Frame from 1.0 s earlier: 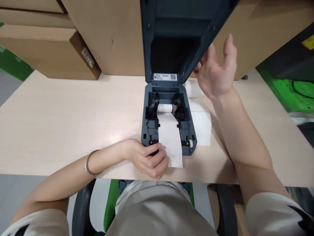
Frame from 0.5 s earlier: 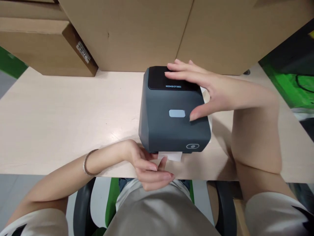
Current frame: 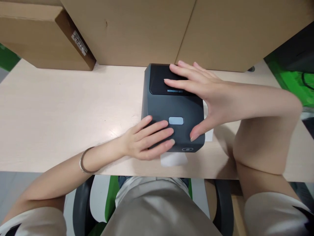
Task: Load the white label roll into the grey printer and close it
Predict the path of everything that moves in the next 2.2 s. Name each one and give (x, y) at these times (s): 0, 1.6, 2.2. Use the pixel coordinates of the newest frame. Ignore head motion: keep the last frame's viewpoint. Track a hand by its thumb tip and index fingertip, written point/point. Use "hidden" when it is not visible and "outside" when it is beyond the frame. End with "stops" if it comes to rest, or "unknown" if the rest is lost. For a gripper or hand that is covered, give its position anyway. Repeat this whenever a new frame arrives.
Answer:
grey label printer with hinged lid: (174, 108) (170, 80) (169, 82)
left hand: (163, 154)/(170, 144) (168, 165)/(172, 164) (169, 169)/(172, 166)
right hand: (191, 138)/(165, 81) (213, 37)/outside (194, 56)/outside

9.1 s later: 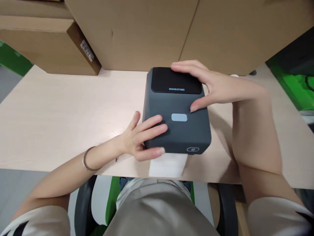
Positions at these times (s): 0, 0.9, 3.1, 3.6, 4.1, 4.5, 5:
grey label printer with hinged lid: (178, 111) (175, 112) (183, 109) (173, 82) (171, 83) (172, 88) (172, 88)
right hand: (183, 104)/(170, 68) (209, 115)/(195, 69) (199, 116)/(189, 62) (211, 67)/(213, 43) (199, 51)/(193, 70) (164, 104)/(165, 88) (164, 107)/(160, 89)

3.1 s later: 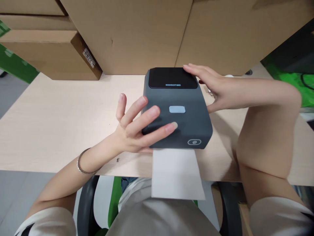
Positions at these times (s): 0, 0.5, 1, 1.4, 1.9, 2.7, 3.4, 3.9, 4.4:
grey label printer with hinged lid: (178, 109) (167, 85) (168, 85) (167, 89) stops
large white label roll: hidden (167, 103) (167, 103) (166, 103) (164, 99) (199, 79) (196, 85) stops
small white label roll: (216, 87) (216, 87) (216, 87) (216, 87) (216, 87) (216, 87) (216, 87) (223, 81) (161, 98)
right hand: (196, 116)/(184, 65) (203, 69)/(204, 48) (193, 55)/(189, 72) (163, 105)/(163, 90) (163, 108)/(158, 91) (196, 91)/(197, 74) (235, 75)/(234, 61) (227, 85)/(225, 83) (172, 102)/(168, 100)

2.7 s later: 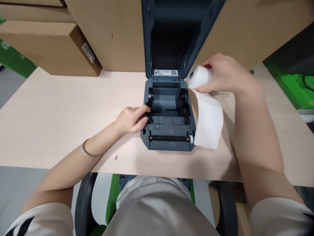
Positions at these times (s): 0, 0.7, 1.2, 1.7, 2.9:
large white label roll: (200, 77) (197, 84) stops
small white label roll: (222, 84) (222, 84) (226, 78) (162, 95) (161, 105)
right hand: (197, 89)/(198, 72) (237, 74)/(236, 60) (228, 84)/(226, 82) (172, 100)/(168, 98) (176, 143)/(166, 131)

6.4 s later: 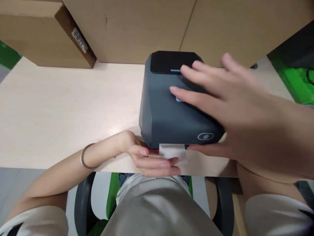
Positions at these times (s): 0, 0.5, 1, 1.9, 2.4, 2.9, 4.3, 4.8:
grey label printer with hinged lid: (178, 102) (173, 90) (169, 80) stops
large white label roll: (201, 79) (201, 79) (201, 79) (201, 79) (201, 79) (201, 79) (212, 68) (169, 93)
small white label roll: hidden (166, 100) (166, 100) (165, 102) (177, 86) (218, 68) stops
left hand: (170, 154)/(191, 170) (167, 151)/(181, 165) (160, 146)/(173, 165) (146, 123)/(158, 105) (148, 115)/(153, 112) (149, 115)/(152, 113) (149, 114)/(149, 114) (149, 114)/(150, 114)

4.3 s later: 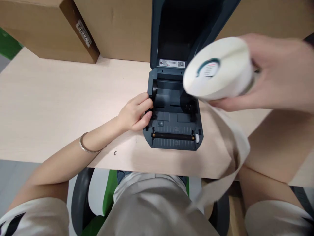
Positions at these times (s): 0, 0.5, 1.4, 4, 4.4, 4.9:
grey label printer with hinged lid: (173, 81) (173, 81) (173, 81) (182, 104) (179, 106) (180, 106)
large white label roll: (219, 69) (172, 92) (173, 94) hidden hidden hidden
left hand: (152, 113)/(152, 113) (152, 113)/(153, 113) (151, 114)/(155, 112) (158, 144)/(160, 134) (163, 138)/(168, 142) (163, 139)/(172, 148)
right hand: (209, 99)/(204, 58) (174, 104)/(165, 83) (155, 158)/(162, 123) (193, 117)/(179, 68) (189, 117)/(177, 74) (195, 154)/(179, 98)

